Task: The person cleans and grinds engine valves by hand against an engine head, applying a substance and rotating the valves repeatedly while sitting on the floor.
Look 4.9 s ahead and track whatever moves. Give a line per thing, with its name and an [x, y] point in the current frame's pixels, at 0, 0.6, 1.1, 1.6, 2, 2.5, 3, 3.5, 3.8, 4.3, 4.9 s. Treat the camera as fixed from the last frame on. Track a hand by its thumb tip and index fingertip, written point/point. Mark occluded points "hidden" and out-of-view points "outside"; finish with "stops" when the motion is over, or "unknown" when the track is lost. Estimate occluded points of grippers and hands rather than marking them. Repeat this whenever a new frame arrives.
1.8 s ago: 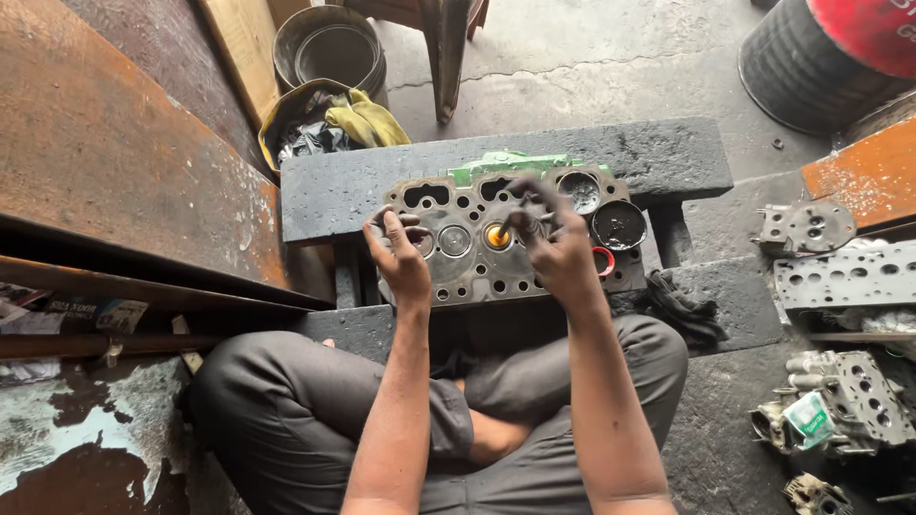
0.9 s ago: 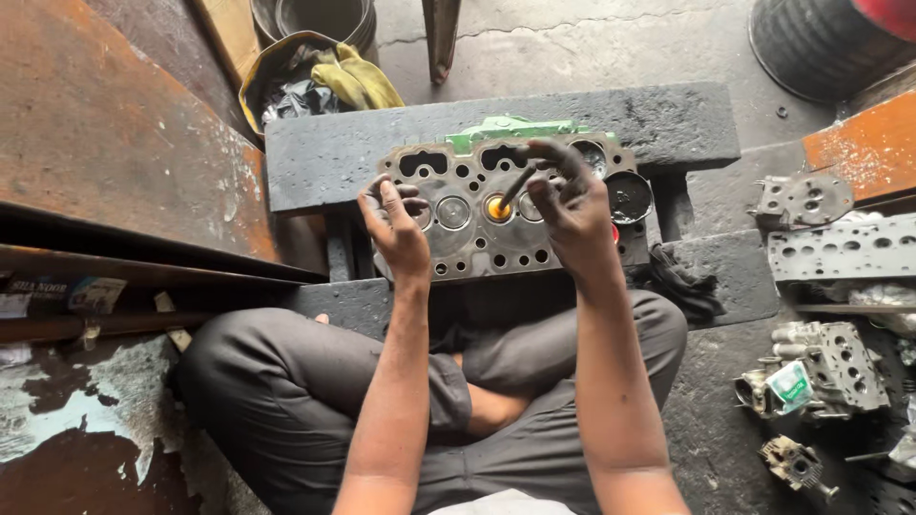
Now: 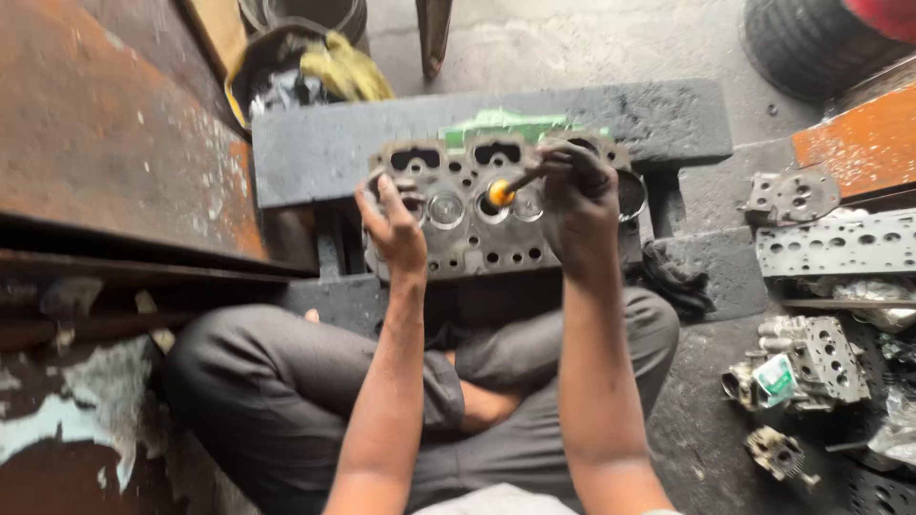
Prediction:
valve lapping stick with orange suction cup: [524, 179] [507, 194] [507, 200] [516, 177] [516, 179] [525, 177] [558, 178] [549, 181] [553, 180] [528, 193] [506, 204]
round steel engine valve: [495, 200] [496, 210] [502, 206] [508, 202] [513, 199] hidden hidden hidden hidden [533, 210] [497, 216]
left hand: [378, 181]/[388, 173] [438, 187]/[431, 164] [495, 171]/[510, 139] [542, 245]/[504, 182] [488, 308]/[471, 250] [561, 267]/[548, 243] [603, 212]/[593, 164] [609, 206]/[594, 151] [614, 209]/[600, 158] [502, 260]/[498, 225] [454, 242]/[463, 202]
right hand: [523, 168]/[515, 156] [521, 170]/[524, 160] [565, 118]/[554, 99] [581, 103]/[602, 79] [604, 172]/[586, 160] [530, 197]/[546, 140] [541, 183]/[579, 134] [536, 186]/[561, 145] [543, 183]/[561, 146] [551, 186]/[569, 150] [513, 211]/[517, 163]

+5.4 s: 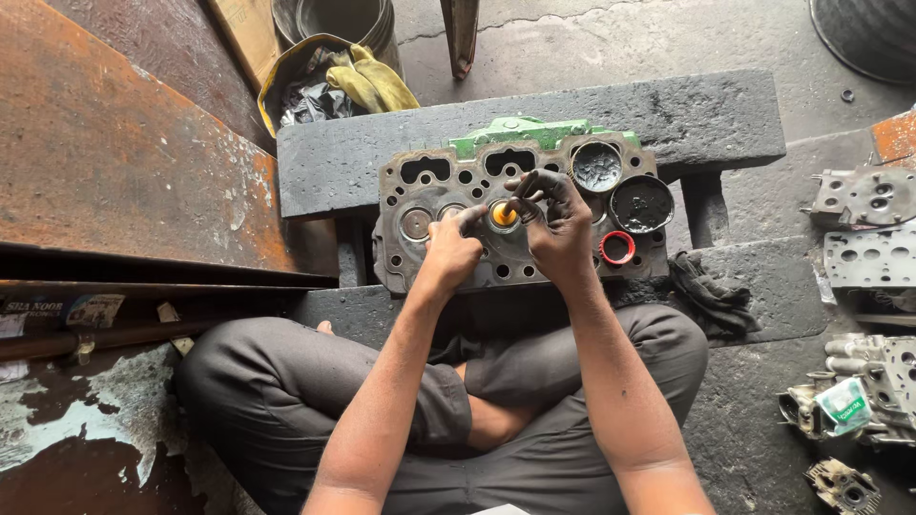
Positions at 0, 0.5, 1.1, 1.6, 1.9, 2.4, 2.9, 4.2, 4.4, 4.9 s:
valve lapping stick with orange suction cup: [514, 203] [516, 209] [513, 212] [503, 217] [511, 235] [518, 219] [531, 210] [519, 203] [541, 200] [529, 186]
dark wiping rag: [452, 338] [452, 338] [452, 338] [414, 351] [416, 358] [422, 348] stops
round steel engine valve: [502, 216] [504, 222] [501, 224] [491, 229] [500, 246] [512, 243] hidden hidden [523, 224] hidden
left hand: [472, 251]/[484, 210] [470, 250]/[487, 207] [454, 260]/[470, 213] [471, 361]/[462, 351] [465, 350]/[459, 347] [484, 328]/[475, 314] [538, 194]/[549, 174] [522, 145]/[512, 112] [530, 199]/[515, 148] [504, 162]/[538, 126]
right hand: [517, 204]/[524, 185] [514, 216]/[520, 174] [513, 208]/[522, 181] [502, 219]/[510, 212] [518, 230]/[511, 208] [549, 205]/[564, 186] [560, 198]/[566, 185] [527, 174]/[523, 150] [553, 164]/[589, 112] [562, 146]/[568, 116]

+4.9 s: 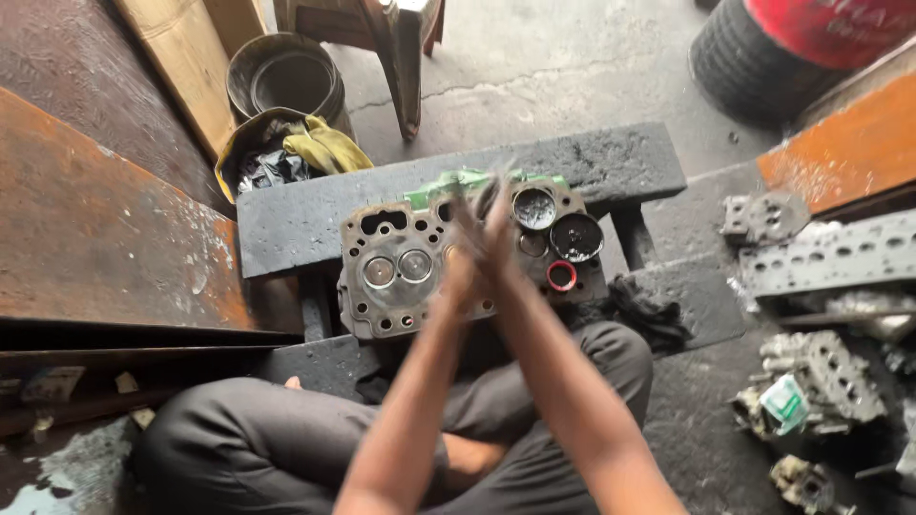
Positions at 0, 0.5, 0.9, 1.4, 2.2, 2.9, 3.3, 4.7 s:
valve lapping stick with orange suction cup: [475, 222] [456, 229] [459, 228] [454, 230] [469, 233] [463, 247] [473, 243] [467, 233]
left hand: [449, 203]/[475, 168] [433, 179]/[452, 141] [431, 175]/[443, 140] [435, 170]/[449, 137] [281, 251]/[313, 229] [284, 253]/[315, 237] [290, 250]/[323, 236] [298, 245]/[333, 236]
right hand: [498, 184]/[502, 158] [499, 188]/[477, 169] [468, 196]/[489, 165] [472, 225]/[474, 202] [483, 216]/[469, 212] [483, 229]/[466, 222] [464, 243]/[475, 225] [480, 234]/[463, 223]

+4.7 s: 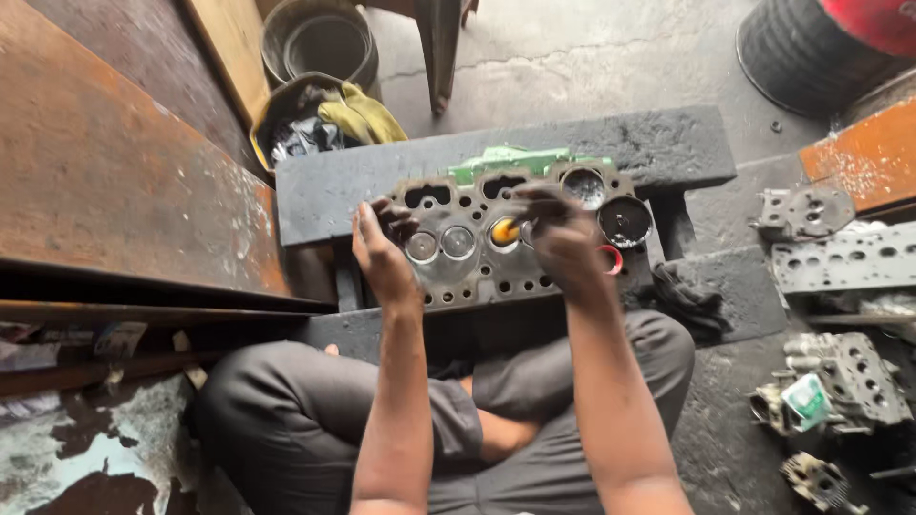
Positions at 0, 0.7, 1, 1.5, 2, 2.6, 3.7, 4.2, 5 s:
valve lapping stick with orange suction cup: [521, 219] [537, 223] [517, 230] [520, 226] [522, 221] [519, 217] [520, 224] [525, 213] [542, 201]
left hand: [358, 217]/[389, 211] [367, 217]/[395, 211] [366, 215]/[393, 212] [364, 212]/[391, 206] [371, 209]/[398, 205] [371, 213]/[397, 208] [466, 213]/[471, 183] [532, 211]/[523, 176] [516, 156]/[520, 117]
right hand: [532, 221]/[518, 209] [545, 217]/[535, 207] [538, 214]/[532, 214] [535, 210]/[522, 205] [524, 220]/[530, 196] [544, 222]/[524, 208] [555, 155]/[552, 145] [566, 167]/[550, 150] [553, 180]/[555, 152]

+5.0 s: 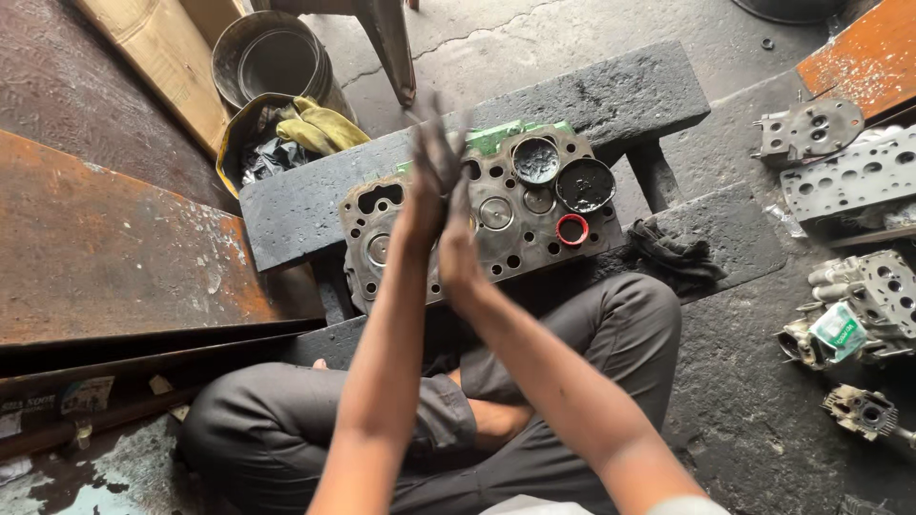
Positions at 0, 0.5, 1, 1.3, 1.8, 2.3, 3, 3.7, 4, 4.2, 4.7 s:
valve lapping stick with orange suction cup: [461, 186] [461, 201] [448, 221] [445, 225] [450, 203] [446, 211] [456, 227] [455, 210] [449, 229] [449, 224] [448, 288]
round steel engine valve: hidden hidden [450, 234] [450, 241] [442, 221] [447, 223] [457, 235] [453, 221] [453, 238] [457, 238] [469, 230]
left hand: [415, 148]/[427, 102] [439, 164]/[449, 127] [308, 230]/[325, 211] [302, 231]/[306, 212] [306, 218]/[327, 204] [310, 221]/[315, 214] [319, 229]/[342, 217] [317, 226]/[331, 213] [319, 227]/[342, 215] [320, 230]/[342, 218] [322, 231]/[335, 221]
right hand: [470, 161]/[477, 129] [496, 168]/[488, 148] [467, 217]/[446, 204] [446, 201]/[441, 191] [443, 184]/[437, 182] [452, 209]/[451, 195] [446, 225]/[457, 212] [468, 197]/[460, 194] [462, 215]/[460, 206] [468, 211]/[456, 204] [445, 315]/[420, 308]

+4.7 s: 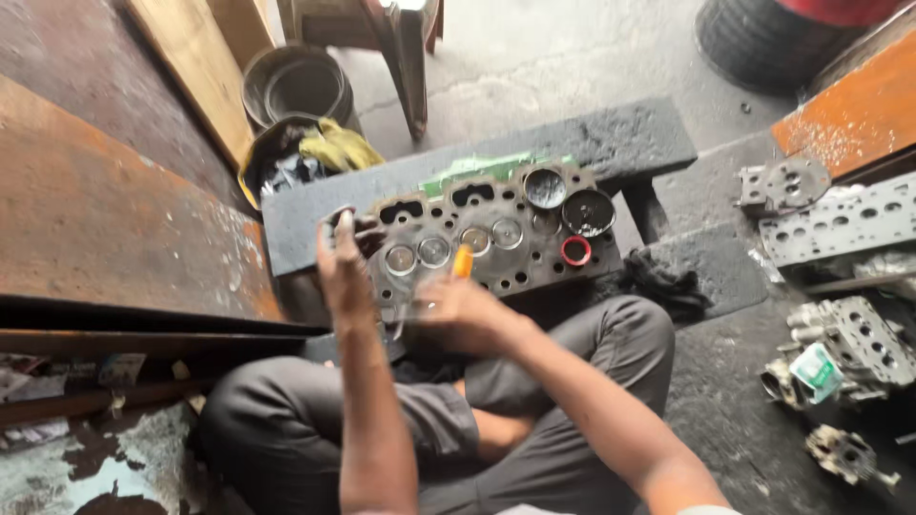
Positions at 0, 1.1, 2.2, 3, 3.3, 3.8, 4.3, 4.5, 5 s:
valve lapping stick with orange suction cup: [457, 279] [638, 241] [667, 231] [650, 236] [584, 224] [519, 207] [516, 207] [515, 199] [511, 198]
dark wiping rag: hidden [493, 260] [503, 232] [491, 251] [477, 246] [515, 344] [494, 336] [492, 329] [457, 298]
left hand: [348, 215]/[358, 210] [531, 259]/[514, 251] [568, 255]/[544, 208] [567, 256]/[527, 221] [526, 268]/[511, 240] [510, 353]/[484, 353] [481, 348]/[471, 340] [480, 340]/[467, 327] [516, 351]/[486, 345]
right hand: [453, 305]/[430, 296] [696, 209]/[680, 198] [726, 197]/[714, 186] [709, 194]/[691, 185] [667, 186]/[641, 183] [520, 165]/[519, 192] [519, 158]/[526, 187] [537, 140]/[527, 167] [536, 145]/[535, 165]

